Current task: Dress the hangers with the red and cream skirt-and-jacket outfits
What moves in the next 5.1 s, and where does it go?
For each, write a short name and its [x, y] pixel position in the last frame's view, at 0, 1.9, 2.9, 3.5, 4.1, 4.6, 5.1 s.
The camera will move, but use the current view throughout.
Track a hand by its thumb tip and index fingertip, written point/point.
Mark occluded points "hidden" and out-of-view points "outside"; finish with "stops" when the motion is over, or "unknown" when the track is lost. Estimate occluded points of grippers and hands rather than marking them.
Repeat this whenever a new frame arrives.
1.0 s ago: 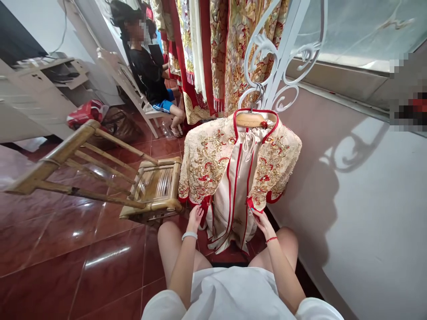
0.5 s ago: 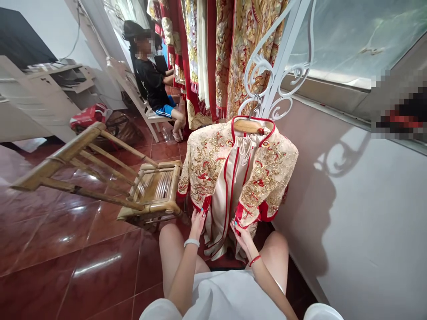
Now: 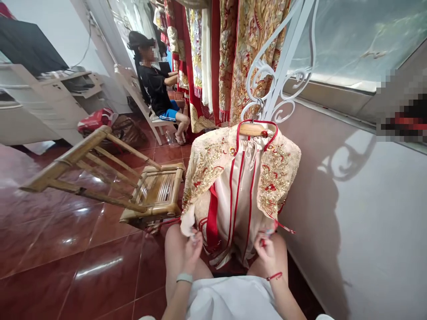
cream embroidered jacket with red trim: [240, 180] [240, 175] [242, 174] [236, 174] [239, 173] [242, 172] [242, 170]
right hand: [257, 236]/[259, 236] [233, 228]/[239, 217] [232, 227]/[237, 220] [232, 224]/[236, 217] [234, 225]/[237, 220] [233, 224]/[235, 220] [232, 223]/[234, 222]

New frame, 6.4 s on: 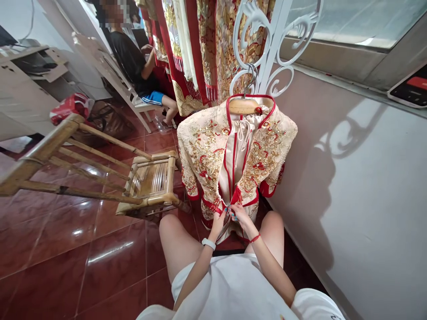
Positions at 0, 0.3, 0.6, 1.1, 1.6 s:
left hand: [228, 207]/[224, 214] [226, 207]/[224, 213] [226, 208]/[223, 215] [230, 209]/[226, 219] [228, 191]/[229, 189]

